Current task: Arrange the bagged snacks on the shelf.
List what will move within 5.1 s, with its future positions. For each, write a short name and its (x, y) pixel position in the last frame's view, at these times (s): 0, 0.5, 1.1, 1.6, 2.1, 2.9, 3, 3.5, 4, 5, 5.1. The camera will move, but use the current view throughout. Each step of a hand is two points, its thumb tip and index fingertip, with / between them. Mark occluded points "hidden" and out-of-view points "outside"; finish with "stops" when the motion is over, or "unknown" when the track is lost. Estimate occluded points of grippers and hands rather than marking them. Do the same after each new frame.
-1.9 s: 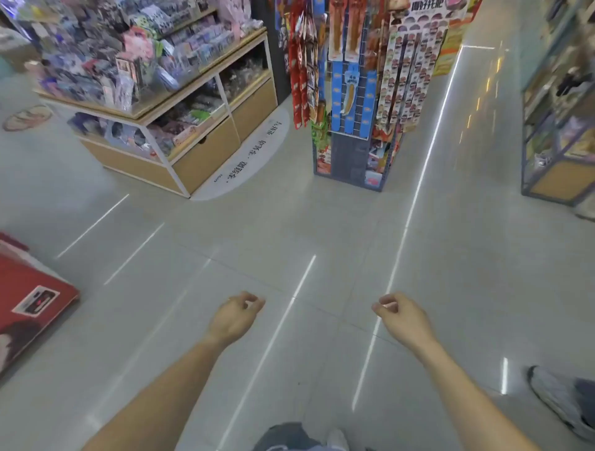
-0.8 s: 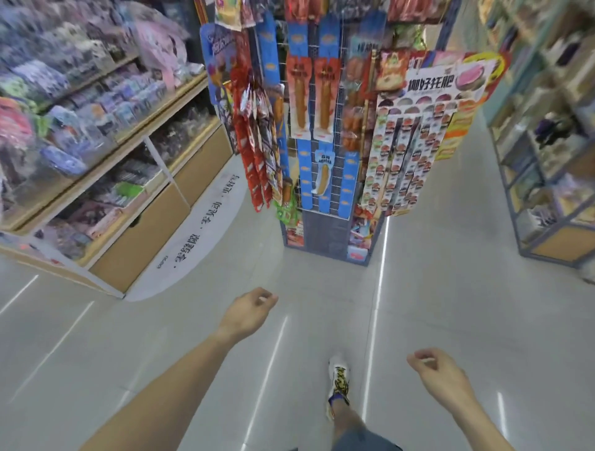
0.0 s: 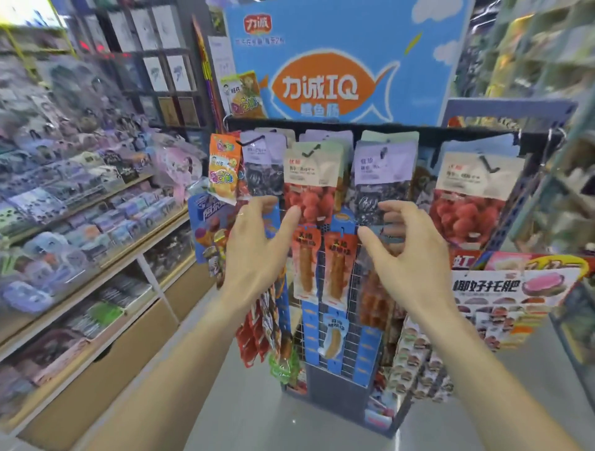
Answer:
beige pouch of red dried bayberries: (472, 200) (472, 200) (471, 193) (474, 214) (383, 219) (388, 206) (390, 209) (360, 223) (346, 219) (434, 240) (434, 243)
purple pouch of dried prunes: (382, 181) (382, 181) (382, 181) (382, 181) (382, 181) (405, 154) (408, 150) (371, 176) (352, 170) (459, 189) (459, 189)
blue pouch of dried plums: hidden hidden hidden hidden hidden hidden hidden (393, 172) (385, 191) (479, 223) (477, 224)
left hand: (295, 205)/(278, 199) (350, 194)/(337, 185) (456, 210)/(433, 189) (465, 219)/(447, 212) (385, 229)/(376, 214) (388, 214)/(363, 193) (389, 213)/(359, 190) (360, 226)/(361, 208) (350, 218)/(346, 203) (426, 247)/(448, 227) (433, 247)/(437, 225)
right hand: (362, 225)/(379, 203) (371, 210)/(387, 183) (473, 202)/(499, 187) (504, 208)/(500, 201) (421, 209)/(424, 188) (407, 196)/(414, 176) (413, 197)/(418, 176) (407, 195)/(419, 183) (399, 188)/(395, 185) (528, 195)/(528, 206) (527, 194)/(526, 206)

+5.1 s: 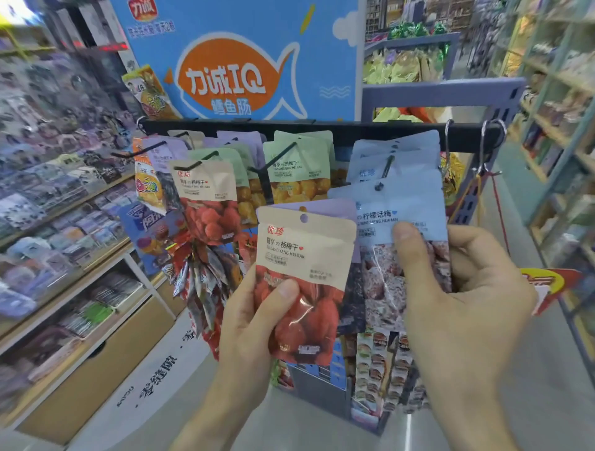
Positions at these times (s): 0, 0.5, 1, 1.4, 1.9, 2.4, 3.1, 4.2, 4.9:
beige pouch of red dried bayberries: (303, 284) (303, 255) (263, 260) (197, 263) (147, 269) (123, 267) (144, 269) (151, 256) (154, 280)
beige pouch of red dried bayberries: (209, 202) (209, 202) (209, 202) (209, 202) (201, 192) (176, 240) (152, 277) (157, 259) (159, 287)
purple pouch of dried prunes: (340, 212) (318, 192) (270, 207) hidden hidden hidden hidden hidden (145, 223)
blue pouch of dried plums: (398, 244) (391, 203) (403, 210) stops
green pouch of yellow plums: (228, 158) (228, 158) (228, 158) (228, 158) (228, 158) (228, 158) (228, 158) (208, 197) (193, 249)
green pouch of yellow plums: hidden hidden hidden hidden hidden hidden hidden (183, 186) (182, 216)
left hand: (300, 290)/(304, 262) (303, 261)/(304, 237) (263, 264)/(264, 243) (198, 268)/(200, 248) (147, 273)/(150, 254) (130, 264)/(131, 251) (156, 282)/(150, 259) (161, 267)/(163, 248) (152, 304)/(169, 270)
right hand: (410, 224)/(415, 238) (413, 181)/(420, 196) (272, 253)/(313, 212) (232, 211)/(241, 204) (215, 205)/(220, 201) (201, 233)/(196, 222) (198, 205)/(239, 192) (212, 190)/(225, 179) (204, 242)/(203, 226)

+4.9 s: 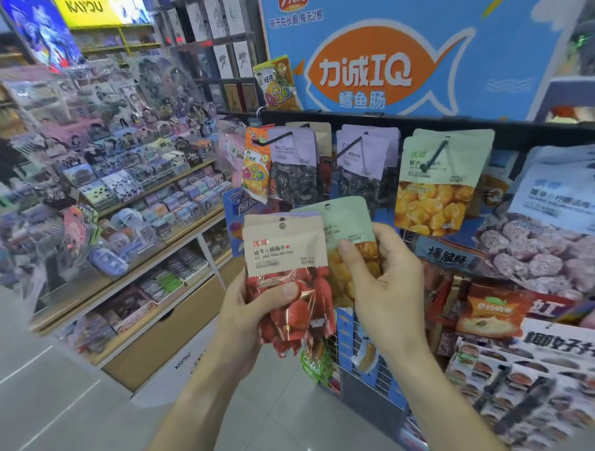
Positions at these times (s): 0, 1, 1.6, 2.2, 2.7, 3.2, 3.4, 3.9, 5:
beige pouch of red dried bayberries: (286, 270) (331, 278) (346, 284) (348, 261) (351, 270) (344, 260) (352, 269) (321, 264) (346, 251)
beige pouch of red dried bayberries: (290, 277) (342, 283) (358, 291) (364, 269) (366, 277) (354, 265) (362, 274) (365, 277) (383, 269)
purple pouch of dried prunes: (296, 213) (331, 213) (349, 215) (341, 189) (354, 194) (350, 198) (350, 206) (349, 222) (329, 206)
green pouch of yellow plums: (348, 246) (460, 214) (508, 152) (508, 152) (508, 152) (508, 152) (508, 152) hidden hidden
green pouch of yellow plums: (318, 209) (360, 233) (393, 263) (418, 223) (414, 230) (431, 200) (428, 194) stops
left hand: (295, 294)/(292, 260) (364, 300)/(332, 265) (380, 304)/(347, 264) (383, 288)/(362, 248) (381, 295)/(363, 253) (366, 280)/(342, 248) (373, 291)/(345, 254) (323, 265)/(337, 257) (310, 194)/(327, 202)
right hand: (346, 240)/(346, 223) (455, 177)/(445, 196) (458, 236)/(486, 209) (449, 188)/(443, 191) (448, 178)/(436, 207) (463, 182)/(459, 209) (450, 240)/(451, 244) (371, 262)/(378, 259) (400, 263)/(418, 252)

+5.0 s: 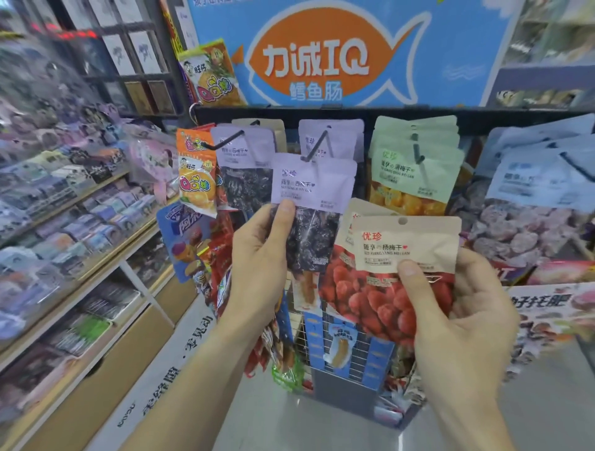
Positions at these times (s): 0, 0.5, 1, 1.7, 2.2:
beige pouch of red dried bayberries: (342, 260) (333, 265) (326, 269) stops
beige pouch of red dried bayberries: (402, 277) (390, 284) (384, 289) (380, 286) (380, 284)
purple pouch of dried prunes: (311, 212) (303, 217) (297, 213) (297, 209) (302, 208)
left hand: (286, 201)/(308, 207) (280, 210)/(304, 209) (272, 205)/(289, 218) (267, 197)/(276, 220) (276, 195)/(287, 221)
right hand: (406, 264)/(422, 249) (393, 270)/(411, 256) (389, 274)/(406, 257) stops

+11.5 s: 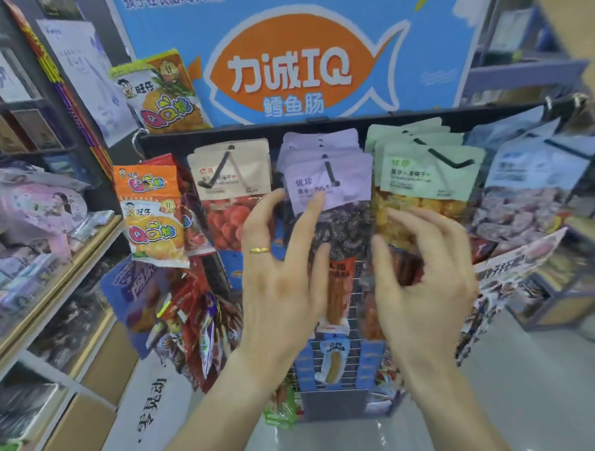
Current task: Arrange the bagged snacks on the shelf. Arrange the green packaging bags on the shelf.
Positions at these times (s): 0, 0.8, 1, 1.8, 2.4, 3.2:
left hand: (318, 239)/(312, 197) (411, 235)/(438, 200) (414, 233)/(436, 198) (409, 358)/(414, 330) outside (532, 348)/(526, 359)
right hand: (387, 235)/(401, 210) (501, 210)/(560, 167) (506, 211)/(560, 166) (534, 347)/(556, 308) outside outside

